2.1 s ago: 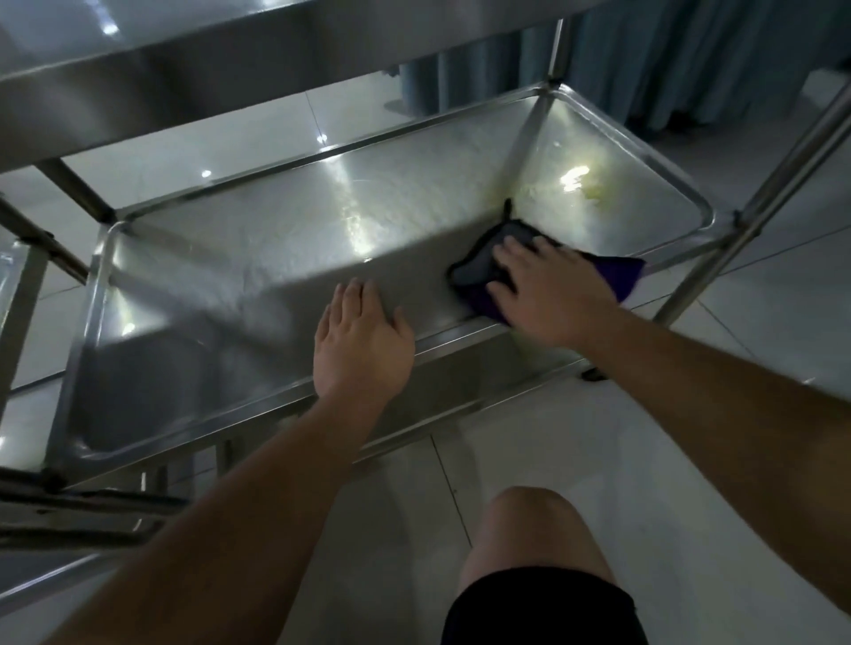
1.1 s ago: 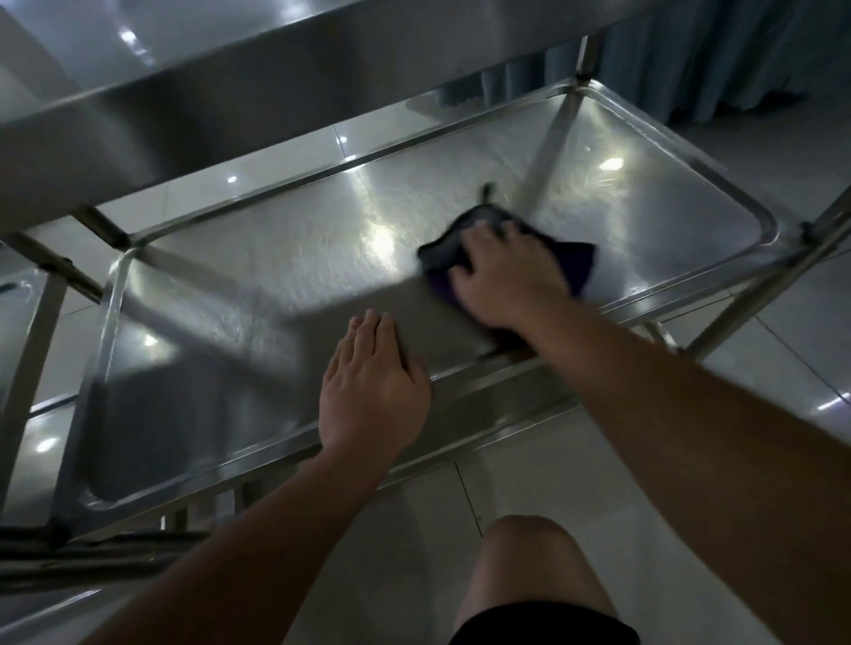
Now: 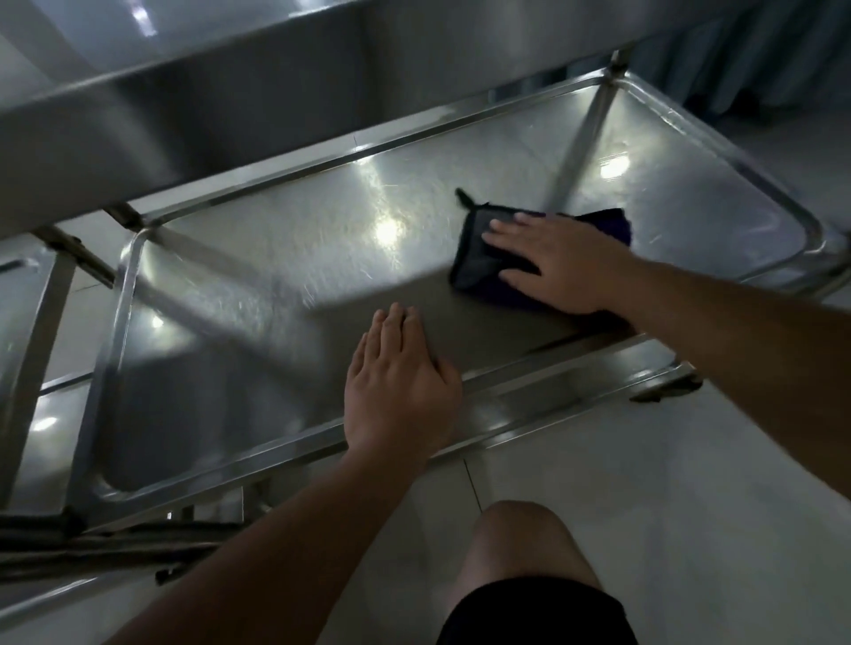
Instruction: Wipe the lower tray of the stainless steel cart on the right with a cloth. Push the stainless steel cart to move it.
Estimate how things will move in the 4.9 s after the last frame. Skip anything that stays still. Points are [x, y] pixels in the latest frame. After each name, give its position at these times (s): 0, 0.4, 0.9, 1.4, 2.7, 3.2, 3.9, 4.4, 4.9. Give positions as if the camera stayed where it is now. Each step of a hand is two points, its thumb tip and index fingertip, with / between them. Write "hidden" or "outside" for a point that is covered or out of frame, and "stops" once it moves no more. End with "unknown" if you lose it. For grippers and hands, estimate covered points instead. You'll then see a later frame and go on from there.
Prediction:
purple and gray cloth: [529, 255] [749, 230] [530, 349] [302, 427] hidden hidden hidden hidden hidden
left hand: [437, 349]/[406, 308] [441, 353]/[407, 316] [416, 350]/[409, 323] [188, 421]/[199, 404] unknown
right hand: [498, 273]/[488, 232] [702, 224]/[744, 205] [480, 378]/[511, 327] [245, 475]/[274, 425] unknown

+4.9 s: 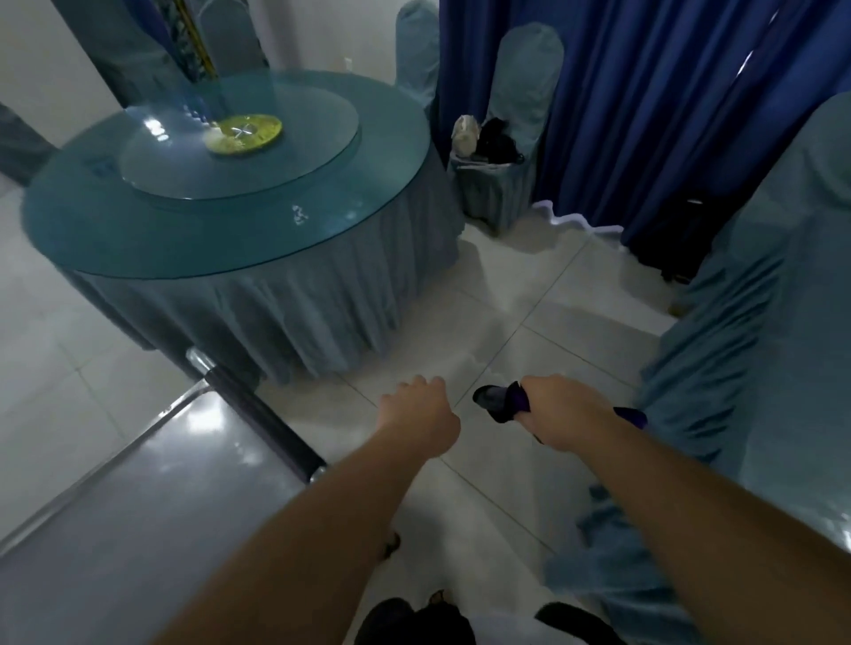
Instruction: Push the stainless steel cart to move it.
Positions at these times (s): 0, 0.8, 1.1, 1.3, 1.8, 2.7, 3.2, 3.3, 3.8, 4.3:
purple and gray cloth: [535, 406] [394, 246] [305, 226] [267, 213] [166, 206] outside outside outside outside [65, 408]
left hand: [448, 410]/[436, 388] [347, 290]/[329, 293] [277, 282]/[260, 288] [232, 272]/[217, 279] [124, 260]/[108, 271] outside outside outside [1, 404]/[29, 410] [129, 362]/[154, 367]
right hand: [524, 408]/[534, 413] [388, 251]/[389, 249] [301, 233]/[302, 231] [263, 220]/[266, 215] [168, 209]/[176, 204] outside outside outside outside [75, 401]/[69, 404]

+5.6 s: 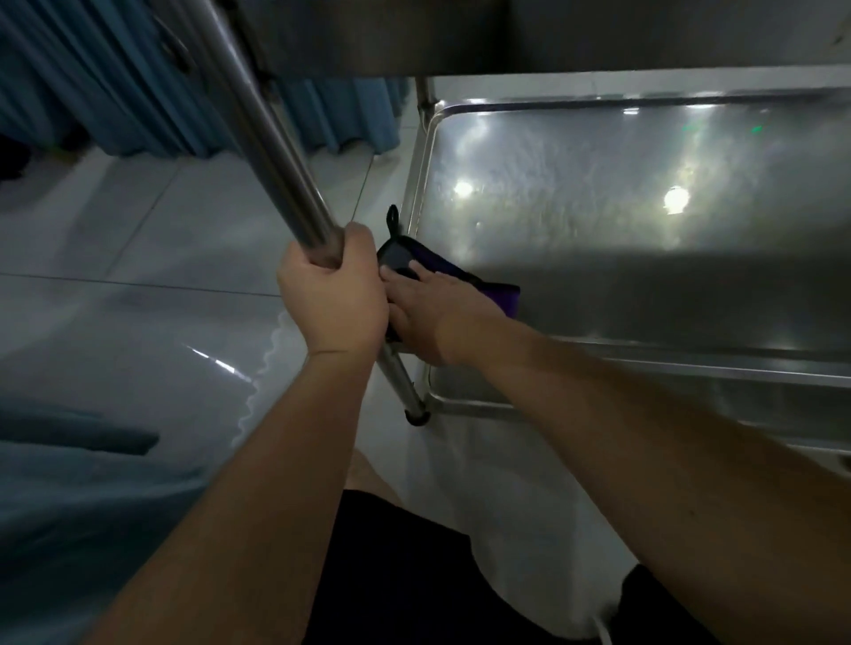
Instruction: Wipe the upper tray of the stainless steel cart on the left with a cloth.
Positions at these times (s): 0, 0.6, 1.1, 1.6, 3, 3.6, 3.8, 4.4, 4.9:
purple and gray cloth: [436, 282] [575, 278] [447, 191] [427, 255] [444, 266] [492, 297] [509, 295] [718, 304] [660, 318]
left hand: [355, 227]/[352, 253] [357, 233]/[349, 260] [360, 243]/[353, 265] [362, 238]/[365, 259] [360, 228]/[353, 249] [349, 233]/[345, 252] [391, 311]/[351, 321] [546, 306]/[537, 292] [556, 307]/[543, 291]
right hand: [385, 316]/[369, 278] [536, 284]/[540, 245] [422, 197]/[424, 168] [381, 280]/[374, 242] [397, 283]/[391, 241] [454, 320]/[451, 277] [470, 316]/[465, 271] [682, 317]/[671, 265] [622, 333]/[610, 293]

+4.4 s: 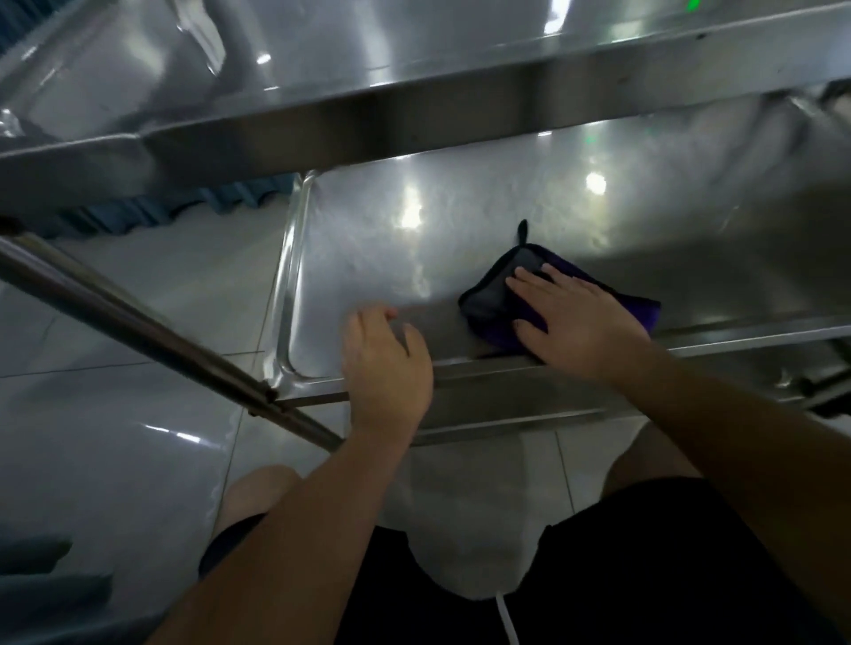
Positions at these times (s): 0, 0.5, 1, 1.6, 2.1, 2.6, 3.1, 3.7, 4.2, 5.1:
purple and gray cloth: [545, 299] [500, 320] [754, 287] [722, 284] [672, 303] outside outside outside [837, 188] [677, 201]
left hand: [401, 327]/[393, 316] [415, 326]/[406, 313] [469, 315]/[437, 297] [498, 331]/[457, 292] [495, 334]/[457, 297] [506, 334]/[465, 294] [503, 338]/[464, 298] [504, 337]/[465, 295] stops
right hand: [513, 316]/[510, 271] [463, 340]/[461, 305] [706, 288]/[718, 249] [687, 300]/[679, 257] [633, 320]/[626, 278] outside outside outside [802, 187]/[812, 166] [644, 207]/[652, 194]

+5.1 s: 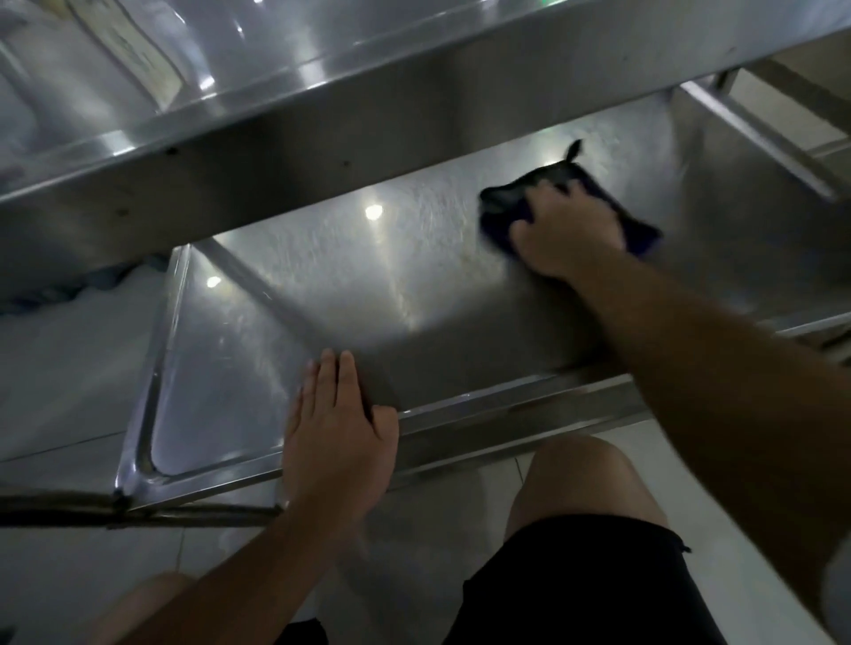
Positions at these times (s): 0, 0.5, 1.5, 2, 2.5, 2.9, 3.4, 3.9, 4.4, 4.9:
purple and gray cloth: [558, 215] [642, 242] [599, 303] [601, 299] [700, 262] [720, 241] [612, 214] [778, 185] [793, 299] [670, 345]
left hand: [374, 398]/[342, 350] [372, 398]/[339, 348] [374, 396]/[334, 350] [374, 401]/[335, 353] [389, 395]/[360, 354] [617, 342]/[562, 293] [619, 345]/[560, 300] [622, 343]/[557, 300] [618, 342]/[559, 296] [569, 335]/[550, 300]
right hand: [521, 228]/[536, 210] [613, 256]/[616, 216] [565, 316]/[574, 264] [562, 313]/[573, 260] [658, 274]/[661, 226] [680, 260]/[672, 213] [585, 230]/[573, 196] [753, 183]/[756, 156] [737, 326]/[756, 281] [627, 369]/[642, 347]

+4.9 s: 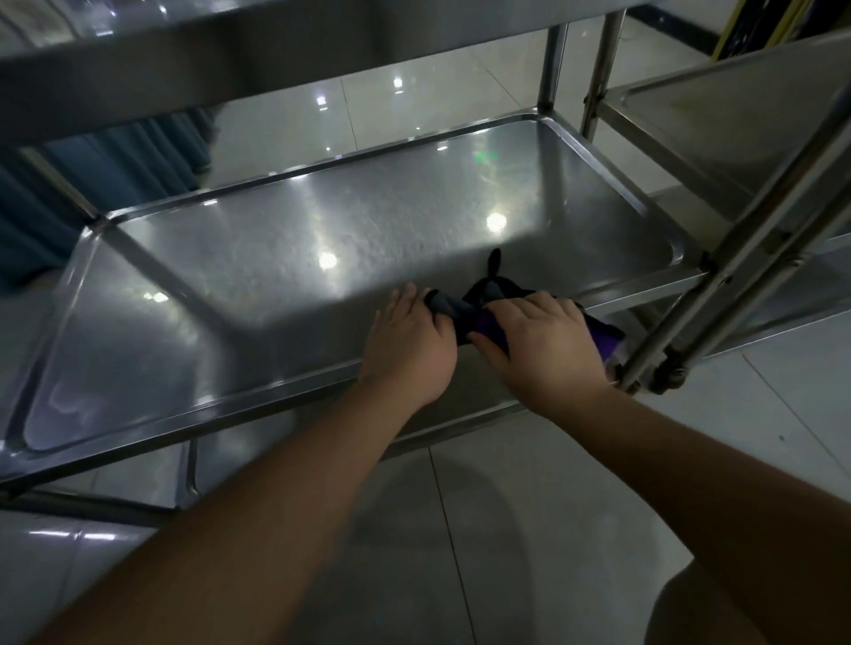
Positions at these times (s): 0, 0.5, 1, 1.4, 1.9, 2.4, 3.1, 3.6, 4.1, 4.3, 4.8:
purple and gray cloth: [512, 317] [444, 442] [357, 432] [263, 436] [184, 472] [197, 425] [204, 467] [284, 441] [298, 441] [384, 409] [276, 458]
left hand: [434, 310]/[426, 285] [355, 441]/[354, 383] [276, 512]/[277, 466] [211, 537]/[204, 534] [157, 509]/[141, 500] [141, 491]/[128, 504] [141, 491]/[133, 502] [137, 492]/[130, 501] [133, 491]/[129, 497] [128, 487]/[125, 491] [233, 507]/[231, 496]
right hand: [478, 337]/[495, 321] [390, 440]/[426, 446] [322, 437]/[349, 445] [229, 440]/[266, 442] [153, 480]/[177, 472] [174, 440]/[172, 412] [180, 489]/[180, 460] [260, 459]/[277, 424] [281, 460]/[285, 428] [370, 427]/[382, 393] [246, 489]/[254, 452]

